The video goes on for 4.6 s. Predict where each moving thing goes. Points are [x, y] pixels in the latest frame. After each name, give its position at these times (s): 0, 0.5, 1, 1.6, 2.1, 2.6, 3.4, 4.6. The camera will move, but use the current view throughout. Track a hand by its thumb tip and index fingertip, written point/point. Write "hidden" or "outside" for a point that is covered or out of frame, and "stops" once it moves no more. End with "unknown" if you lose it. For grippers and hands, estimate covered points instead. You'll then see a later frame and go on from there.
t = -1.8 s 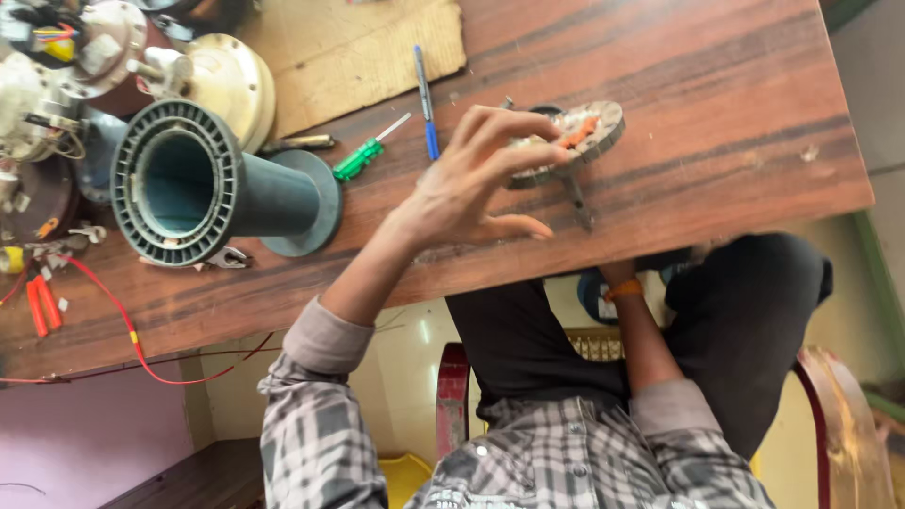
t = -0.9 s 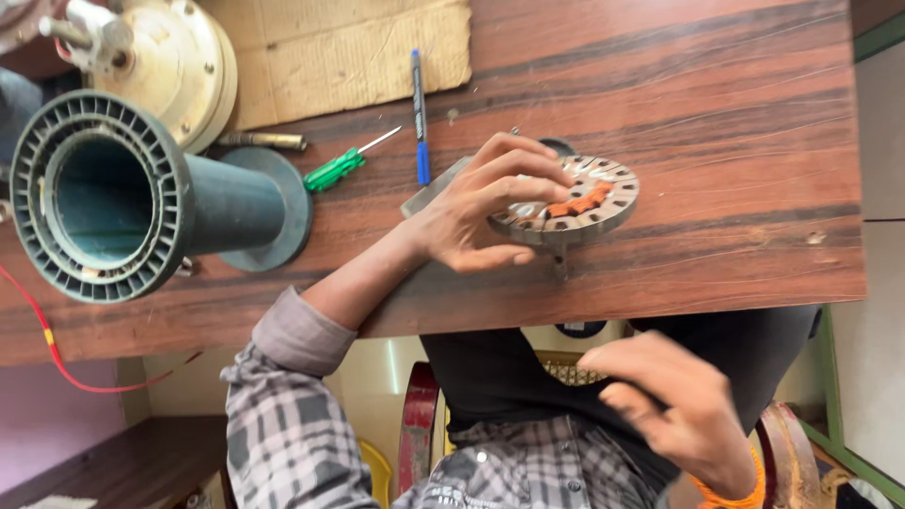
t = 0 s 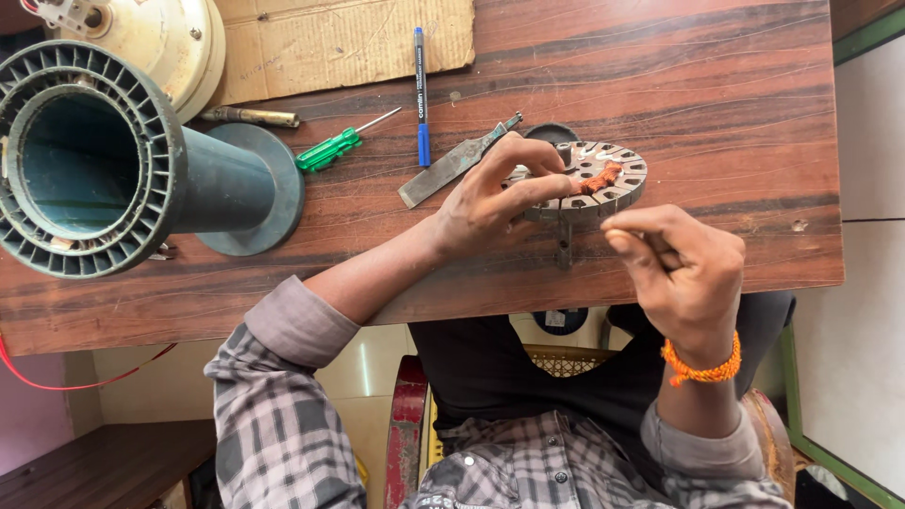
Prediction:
round slotted metal fan stator with copper coils: [574, 180] [574, 177] [578, 170] [584, 171] [589, 168] [589, 167] [562, 162] [570, 161]
thin copper winding wire: [601, 221] [598, 155] [578, 126] [585, 129] [589, 162] [584, 191] [605, 209] [584, 146]
left hand: [561, 221]/[573, 187] [568, 200]/[590, 227] [595, 162]/[575, 98] [593, 158]/[600, 151] [582, 173]/[590, 162] [580, 172]/[590, 160] [556, 200]/[577, 157] [574, 190]/[570, 171]
right hand: [621, 226]/[626, 222] [610, 142]/[612, 137] [583, 108]/[598, 98] [589, 95]/[602, 89] [633, 182]/[653, 159] [593, 233]/[600, 225] [632, 213]/[629, 203] [594, 136]/[599, 132]

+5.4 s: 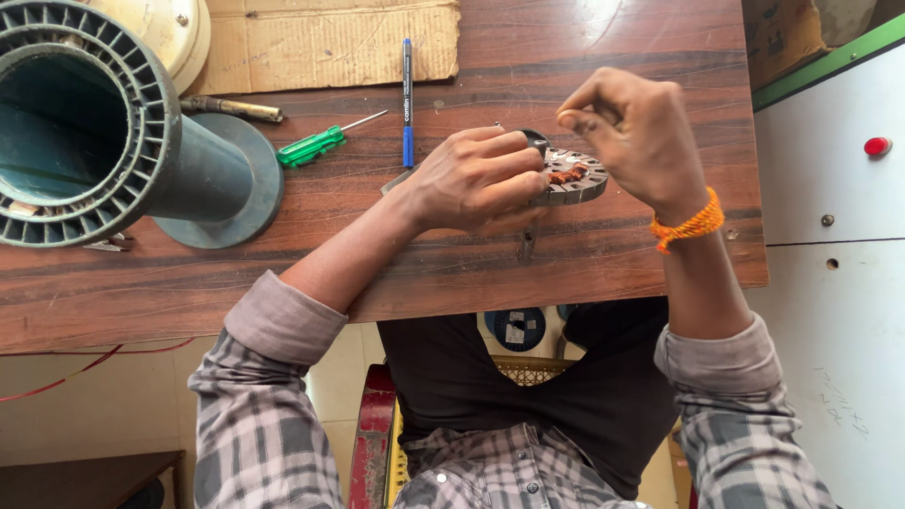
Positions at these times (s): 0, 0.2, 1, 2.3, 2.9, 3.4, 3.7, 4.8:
thin copper winding wire: [556, 131] [549, 134] [546, 191] [553, 228] [581, 203] [570, 186] [569, 209] [544, 147]
left hand: [545, 210]/[533, 185] [559, 158]/[540, 110] [545, 177]/[555, 172] [560, 218]/[583, 163] [538, 205]/[563, 173] [545, 201]/[569, 171] [561, 228]/[569, 174] [560, 160]/[562, 146]
right hand: [563, 112]/[569, 113] [554, 114]/[562, 111] [550, 208]/[556, 192] [564, 239]/[565, 233] [596, 196]/[607, 192] [580, 183]/[590, 180] [585, 204]/[592, 201] [543, 126]/[565, 117]

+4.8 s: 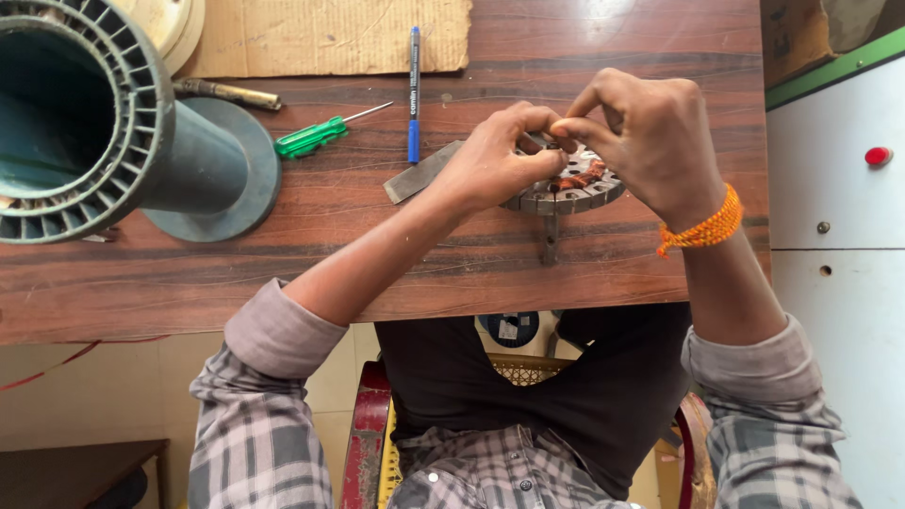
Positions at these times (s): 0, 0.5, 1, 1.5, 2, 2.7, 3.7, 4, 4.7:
thin copper winding wire: [553, 146] [563, 199] [563, 227] [577, 211] [574, 186] [570, 184] [565, 161] [555, 192] [588, 227]
left hand: [569, 159]/[570, 144] [560, 184]/[562, 177] [569, 230]/[588, 168] [548, 211]/[574, 172] [550, 208]/[565, 181] [541, 189]/[567, 177] [554, 171]/[567, 163] [553, 178]/[566, 174] [565, 215]/[591, 170]
right hand: [554, 124]/[577, 116] [564, 233]/[570, 224] [582, 246]/[575, 233] [589, 210]/[593, 205] [587, 183]/[590, 177] [588, 176]/[588, 168] [574, 155]/[583, 145] [562, 216]/[567, 201] [605, 236]/[600, 231]

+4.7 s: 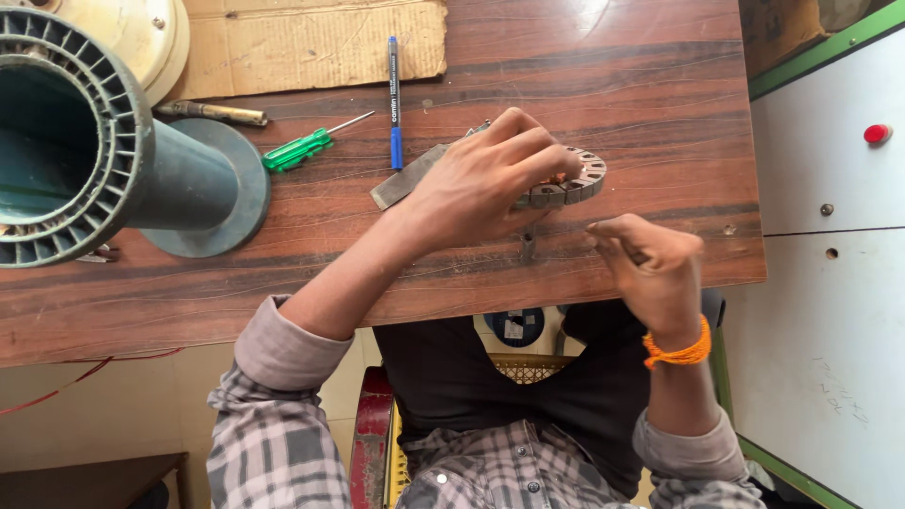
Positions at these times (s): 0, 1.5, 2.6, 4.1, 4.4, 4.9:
thin copper winding wire: [577, 222] [566, 194] [551, 147] [569, 206] [564, 188] [563, 153]
left hand: [552, 211]/[574, 164] [540, 214]/[555, 169] [560, 160]/[561, 155] [528, 212]/[548, 171] [537, 209]/[559, 169] [541, 211]/[555, 174]
right hand: [595, 230]/[589, 225] [580, 192]/[585, 187] [552, 130]/[573, 124] [585, 204]/[589, 192] [574, 181]/[577, 173] [575, 139]/[578, 138]

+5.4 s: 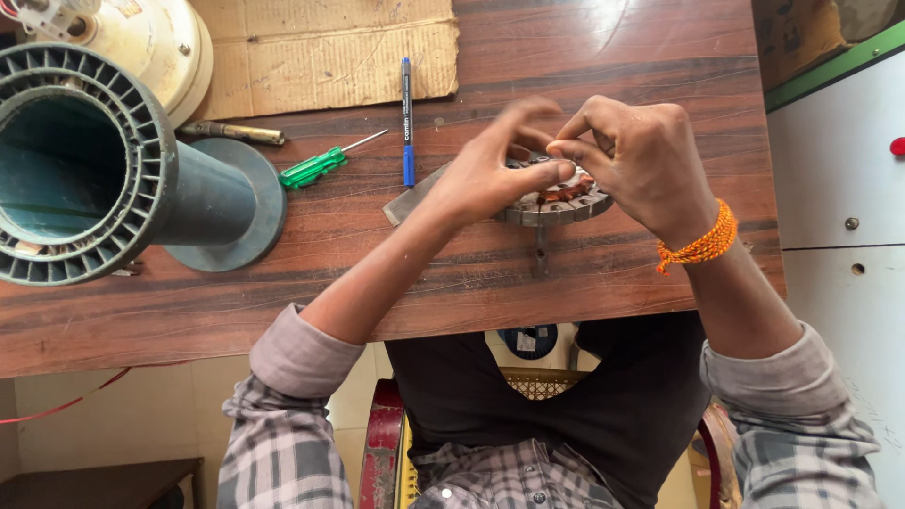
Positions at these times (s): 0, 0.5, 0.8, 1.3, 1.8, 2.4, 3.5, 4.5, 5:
thin copper winding wire: [549, 158] [546, 205] [550, 216] [586, 236] [576, 208] [577, 201] [559, 202] [592, 247] [573, 208]
left hand: [565, 163]/[555, 116] [540, 200]/[550, 195] [551, 193]/[552, 184] [545, 233]/[567, 190] [559, 226]/[569, 186] [562, 230]/[569, 189] [549, 196]/[553, 183] [549, 228]/[571, 178] [542, 233]/[558, 188]
right hand: [553, 145]/[569, 137] [549, 229]/[554, 213] [545, 261]/[545, 252] [610, 242]/[605, 232] [589, 207]/[594, 198] [594, 199]/[600, 192] [571, 222]/[583, 209] [607, 250]/[608, 240] [586, 204]/[586, 193]

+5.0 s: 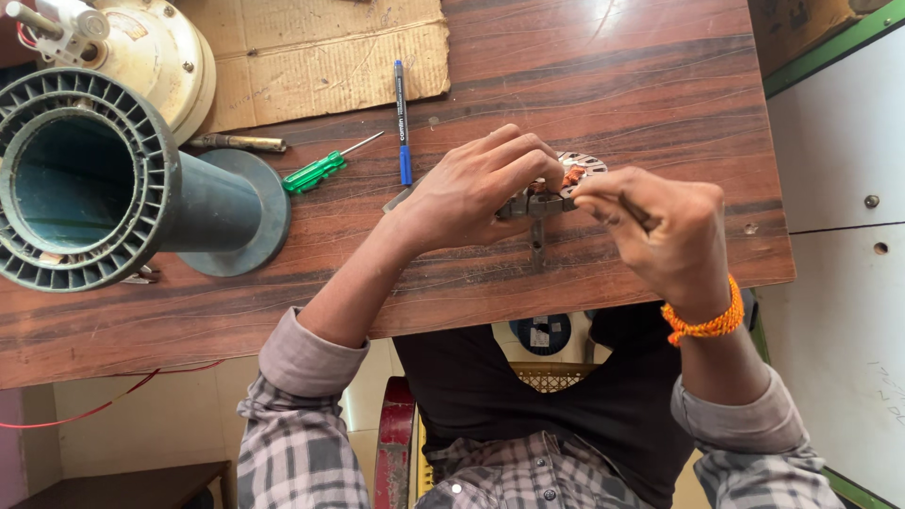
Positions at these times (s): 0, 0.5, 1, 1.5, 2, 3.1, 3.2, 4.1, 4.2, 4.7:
thin copper winding wire: [567, 198] [545, 149] [539, 153] [545, 193] [550, 236] [570, 202] [571, 200] [542, 145] [543, 144] [552, 198]
left hand: [541, 225]/[552, 179] [556, 226]/[536, 160] [540, 163]/[540, 147] [541, 187]/[548, 180] [544, 256]/[569, 150] [539, 226]/[556, 176] [540, 226]/[555, 175] [558, 170]/[528, 100] [553, 173]/[548, 128] [548, 191]/[556, 182]
right hand: [580, 193]/[579, 182] [553, 129]/[560, 127] [538, 131]/[546, 124] [559, 226]/[560, 215] [564, 264]/[565, 257] [585, 206]/[587, 195] [585, 203]/[586, 192] [544, 127]/[563, 118] [543, 123]/[559, 115] [556, 229]/[565, 216]

